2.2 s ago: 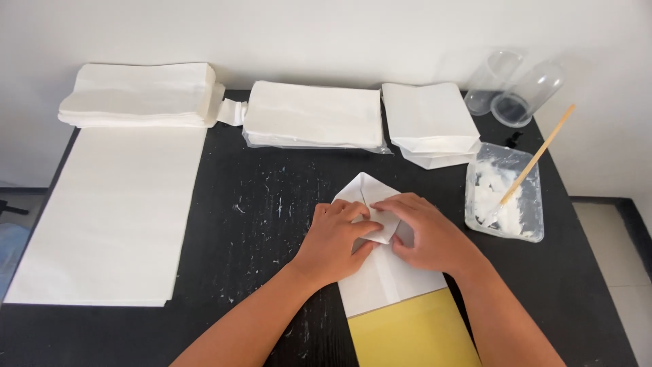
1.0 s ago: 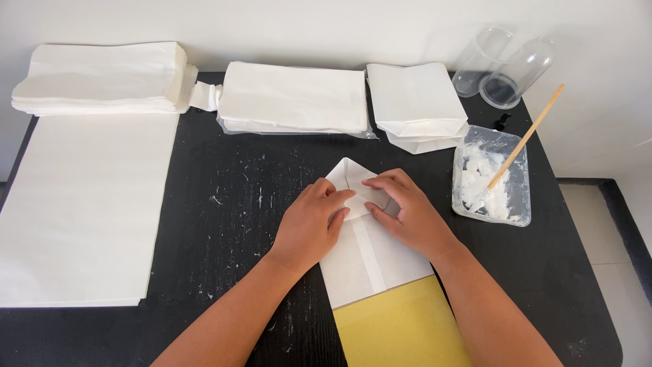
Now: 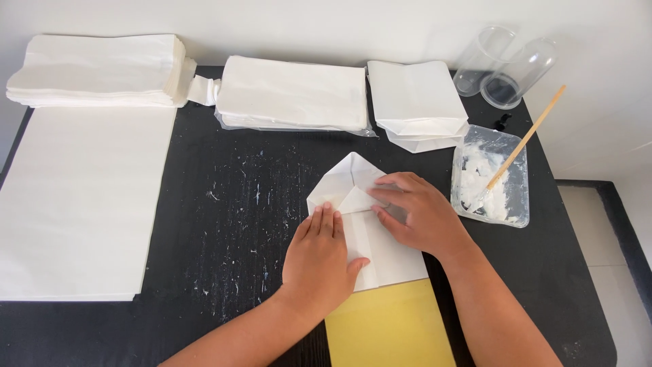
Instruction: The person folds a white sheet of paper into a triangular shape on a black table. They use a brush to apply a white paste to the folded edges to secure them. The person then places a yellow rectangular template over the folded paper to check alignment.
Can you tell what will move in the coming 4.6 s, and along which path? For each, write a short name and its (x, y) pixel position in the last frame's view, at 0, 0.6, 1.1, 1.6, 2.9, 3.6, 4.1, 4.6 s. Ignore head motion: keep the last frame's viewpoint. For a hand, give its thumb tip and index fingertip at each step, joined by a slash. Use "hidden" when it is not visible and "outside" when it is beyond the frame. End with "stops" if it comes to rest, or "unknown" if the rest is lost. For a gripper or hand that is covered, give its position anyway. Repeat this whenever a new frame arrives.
left hand: (364, 260)/(336, 213) (364, 240)/(353, 202) (352, 226)/(343, 201) (352, 229)/(334, 219) (343, 224)/(334, 211) (331, 218)/(320, 224) (332, 218)/(324, 216) (355, 229)/(351, 189)
right hand: (377, 209)/(368, 191) (375, 213)/(361, 193) (373, 217)/(358, 192) (372, 208)/(362, 187) (371, 207)/(360, 186) (372, 203)/(365, 185) (372, 208)/(361, 193) (541, 149)/(524, 134)

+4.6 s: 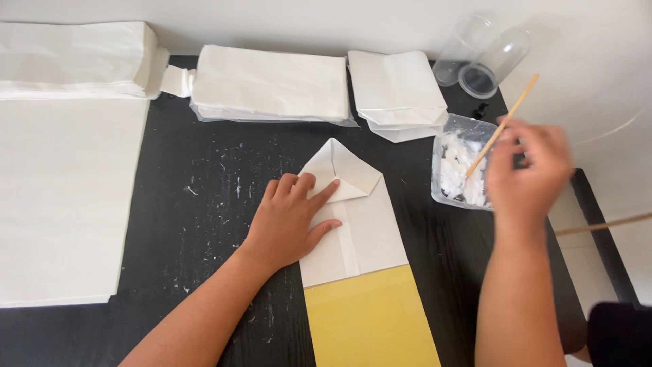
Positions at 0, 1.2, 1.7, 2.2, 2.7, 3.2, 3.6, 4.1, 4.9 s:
white folded paper bag: (346, 214) (348, 219) (346, 219) (353, 231) (348, 243) (352, 237) (357, 254) stops
wooden paste brush: (499, 131) (580, 121) (583, 123) (576, 119) (583, 143) (550, 145) (474, 158) (424, 167) (421, 169)
left hand: (339, 222)/(334, 182) (329, 210)/(322, 182) (329, 210)/(318, 176) (335, 223)/(328, 181) (331, 234)/(326, 194) (359, 244)/(356, 195) (376, 267)/(355, 210) (380, 262)/(355, 205) (378, 262)/(356, 205)
right hand: (515, 136)/(499, 122) (552, 139)/(563, 132) (552, 133)/(565, 122) (548, 128)/(557, 121) (596, 141)/(602, 131) (550, 139)/(568, 122) (445, 158)/(461, 139) (381, 175)/(392, 157) (374, 179)/(386, 161)

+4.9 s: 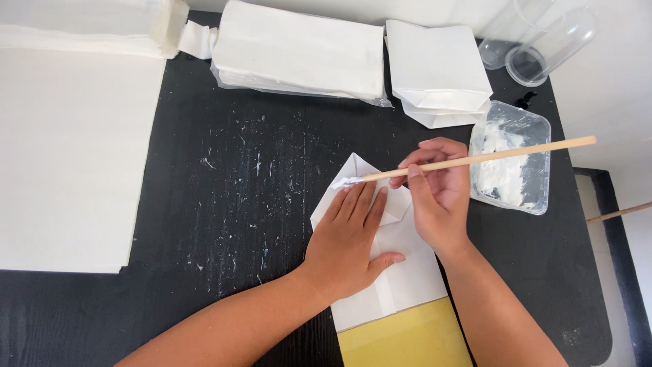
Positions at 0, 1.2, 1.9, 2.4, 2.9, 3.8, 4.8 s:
wooden paste brush: (467, 160) (472, 159) (484, 163) (486, 171) (479, 167) (482, 157) (502, 155)
right hand: (411, 167)/(427, 147) (417, 162)/(433, 146) (430, 161)/(447, 145) (428, 166)/(447, 152) (423, 165)/(437, 152) (424, 153)/(434, 151) (452, 150)/(464, 144)

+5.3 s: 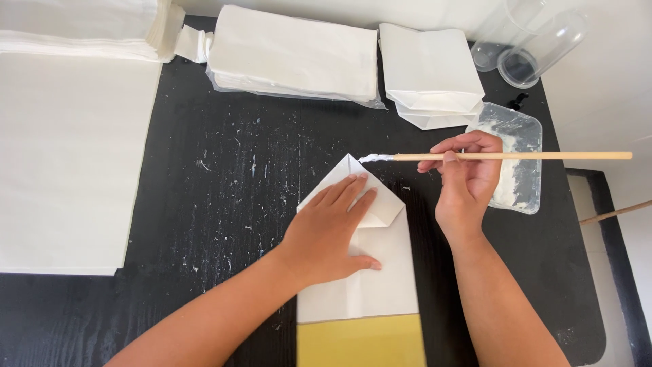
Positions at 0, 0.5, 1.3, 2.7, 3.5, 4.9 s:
white folded paper bag: (363, 241) (341, 241) stops
yellow rectangular template: (361, 344) (310, 341) (314, 336) stops
wooden paste brush: (496, 156) (478, 155) (480, 158) (503, 166) (509, 168) (486, 144)
left hand: (380, 267)/(372, 194) (347, 272)/(360, 200) (347, 268)/(358, 199) stops
right hand: (449, 152)/(463, 142) (436, 154)/(448, 143) (435, 160)/(449, 142) (447, 172)/(459, 152) (451, 173)/(465, 155) (442, 147)/(453, 134)

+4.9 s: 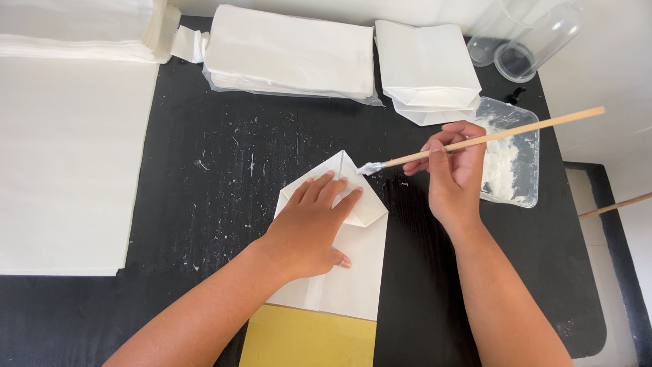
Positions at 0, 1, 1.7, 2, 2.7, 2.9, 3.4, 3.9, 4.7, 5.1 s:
white folded paper bag: (340, 239) (342, 241) (335, 242) (325, 241) (321, 242) (321, 241) (322, 242) (323, 244) (320, 249) (323, 250)
wooden paste brush: (482, 140) (542, 123) (529, 119) stops
left hand: (346, 263)/(357, 197) (346, 266)/(369, 202) (350, 220)/(340, 163) (323, 209)/(304, 159) (333, 213)/(330, 150) (334, 214)/(330, 151) (336, 213)/(328, 150) (333, 214)/(330, 176) (330, 217)/(331, 212) (330, 224)/(333, 216)
right hand: (439, 143)/(449, 130) (530, 130)/(546, 118) (355, 212)/(373, 169) (347, 217)/(367, 171) (338, 221)/(358, 169) (337, 222)/(357, 170) (339, 222)/(357, 177) (340, 218)/(353, 177) (343, 216)/(345, 204) (360, 212)/(364, 189)

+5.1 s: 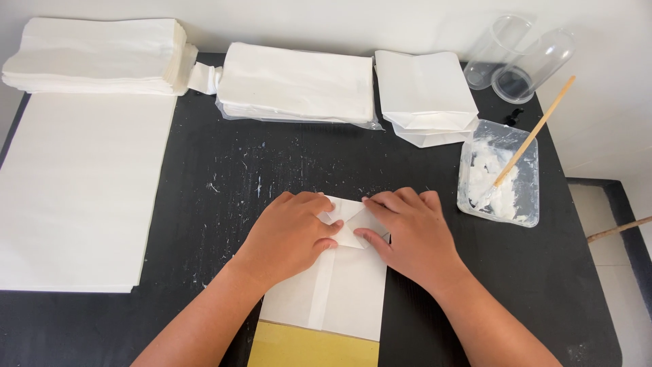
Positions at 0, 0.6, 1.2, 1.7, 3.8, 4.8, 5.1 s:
white folded paper bag: (328, 268) (327, 266) (327, 270) (330, 264) (330, 264) (332, 281) (330, 253)
yellow rectangular template: (316, 349) (316, 349) (316, 349) (316, 349) (316, 349) (316, 349) (335, 351)
left hand: (334, 243)/(337, 235) (332, 246)/(334, 232) (328, 252)/(338, 224) outside unknown
right hand: (363, 231)/(367, 209) (360, 248)/(359, 215) outside outside outside (329, 272)/(336, 219) (331, 234)/(331, 197)

